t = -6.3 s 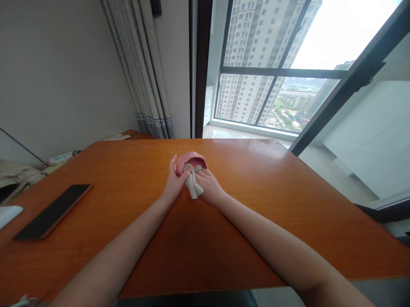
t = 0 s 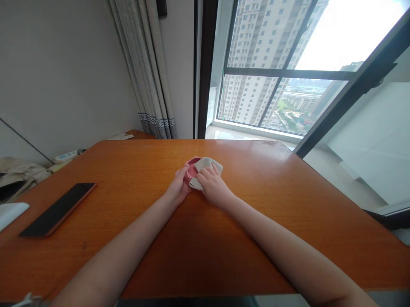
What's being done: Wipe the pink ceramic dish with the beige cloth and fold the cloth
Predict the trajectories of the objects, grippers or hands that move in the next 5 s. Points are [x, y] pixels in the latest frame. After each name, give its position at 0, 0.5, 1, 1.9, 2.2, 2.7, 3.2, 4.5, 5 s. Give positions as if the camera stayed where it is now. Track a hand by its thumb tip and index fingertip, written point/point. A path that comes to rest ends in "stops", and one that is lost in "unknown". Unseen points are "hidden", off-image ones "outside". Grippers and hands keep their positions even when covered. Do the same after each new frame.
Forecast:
beige cloth: [208, 170] [208, 173] [204, 170] [218, 162] [212, 164] [211, 162] [213, 159] [211, 165] [211, 164]
right hand: [199, 183]/[195, 183] [198, 186]/[193, 185] [208, 172]/[203, 161] [216, 160]/[211, 153] [213, 165]/[208, 158] [211, 163]/[205, 158] [214, 161]/[208, 158] [210, 164]/[204, 160] [211, 164]/[206, 159]

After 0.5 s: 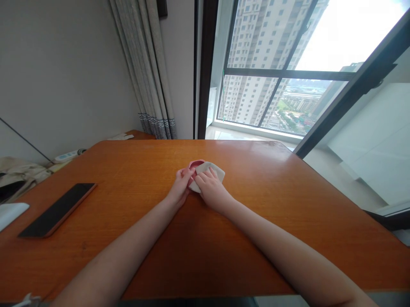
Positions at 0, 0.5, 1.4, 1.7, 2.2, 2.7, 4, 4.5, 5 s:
beige cloth: [208, 173] [204, 170] [218, 162] [212, 165] [211, 162] [214, 159] [211, 166] [210, 164] [214, 164]
right hand: [198, 186]/[193, 185] [208, 172]/[203, 161] [216, 161]/[211, 153] [213, 165]/[208, 158] [211, 163]/[205, 158] [214, 161]/[208, 158] [210, 164]/[204, 160] [211, 164]/[206, 159] [212, 166]/[209, 158]

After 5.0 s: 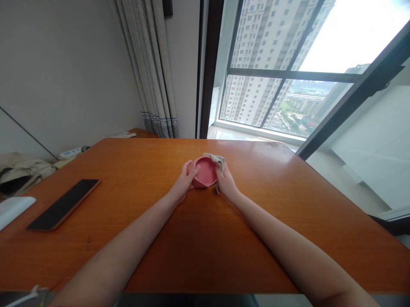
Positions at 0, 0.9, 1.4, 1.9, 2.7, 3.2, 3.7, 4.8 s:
pink ceramic dish: [206, 172] [201, 175] [204, 168] [201, 171] [200, 172] [197, 173] [202, 171] hidden
beige cloth: [218, 163] [218, 165] [221, 168] [220, 168] [216, 175] [214, 178] [202, 197] [196, 187]
left hand: [199, 166]/[197, 162] [192, 170]/[196, 168] [197, 167]/[200, 165] [201, 172]/[199, 166] [192, 167]/[193, 163] [187, 165]/[188, 162] [195, 165]/[194, 159] [208, 206]/[207, 199]
right hand: [216, 165]/[212, 157] [222, 159]/[211, 161] [218, 161]/[214, 158] [215, 163]/[212, 159] [213, 165]/[207, 164] [210, 166]/[204, 165] [210, 167]/[210, 157] unknown

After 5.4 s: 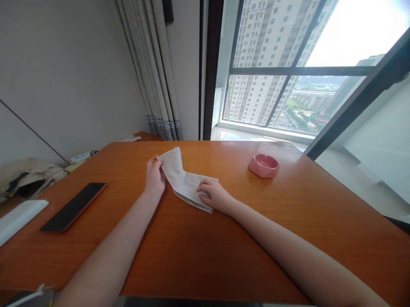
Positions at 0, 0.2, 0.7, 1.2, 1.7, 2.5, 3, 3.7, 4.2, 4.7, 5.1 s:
beige cloth: [185, 182] [189, 185] [194, 190] [193, 190] [193, 189] [197, 185] [194, 181] [194, 189] [212, 195] [287, 205] [294, 206]
left hand: [162, 164]/[158, 160] [150, 172]/[145, 167] [176, 181]/[173, 182] [176, 188]/[172, 170] [174, 176]/[176, 172] [175, 189]/[171, 190] [192, 184]/[194, 179] [190, 182]/[193, 175] [188, 182]/[188, 171] [195, 185]/[194, 174] [204, 184]/[208, 183]
right hand: [203, 196]/[198, 193] [219, 188]/[211, 187] [211, 184]/[211, 175] [211, 184]/[210, 175] [210, 181]/[209, 172] [215, 180]/[221, 171] [205, 190]/[203, 177] [201, 192]/[195, 181] [219, 207]/[222, 201] [296, 197]/[289, 199] [203, 181]/[194, 175]

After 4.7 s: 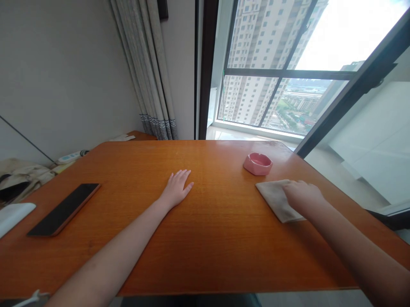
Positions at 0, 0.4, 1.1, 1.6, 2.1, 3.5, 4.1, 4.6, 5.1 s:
pink ceramic dish: [258, 164] [258, 164] [258, 164] [260, 162] [202, 166] [138, 167] stops
beige cloth: [281, 200] [288, 200] [288, 200] [288, 200] [288, 200] [195, 211] [110, 205] [105, 208] [105, 208]
left hand: [193, 184]/[192, 172] [202, 182]/[205, 181] [203, 184]/[206, 183] [206, 184]/[207, 184] [200, 182]/[202, 169] [191, 190]/[189, 174] [124, 214]/[128, 200] [200, 178]/[199, 178] [207, 179]/[209, 180]
right hand: [288, 192]/[282, 194] [201, 179]/[192, 174] [204, 179]/[195, 174] [250, 163]/[251, 155] [203, 177]/[202, 177] [195, 189]/[190, 190] [214, 171]/[213, 169] [215, 171]/[214, 168] [208, 175]/[204, 176]

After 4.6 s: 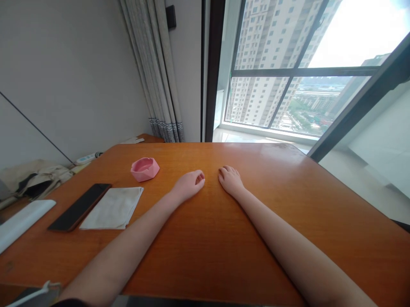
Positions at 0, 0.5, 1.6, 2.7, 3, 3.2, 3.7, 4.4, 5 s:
pink ceramic dish: [145, 169] [145, 169] [146, 167] [208, 178] [208, 179] [207, 180] [207, 181] [215, 171] [205, 175]
beige cloth: [113, 208] [113, 208] [113, 208] [113, 208] [113, 208] [113, 208] [127, 217] [198, 193] [205, 183]
left hand: [204, 181]/[204, 182] [212, 182]/[214, 183] [153, 167]/[147, 169] [212, 194]/[210, 191] [214, 196]/[213, 188] [179, 179]/[183, 169] [116, 208]/[110, 197] [192, 176]/[190, 167] [198, 175]/[202, 174]
right hand: [220, 174]/[219, 172] [212, 178]/[209, 179] [211, 181]/[207, 179] [215, 176]/[213, 165] [216, 176]/[213, 167] [217, 176]/[213, 167] [216, 175]/[213, 167] [202, 182]/[195, 178] unknown

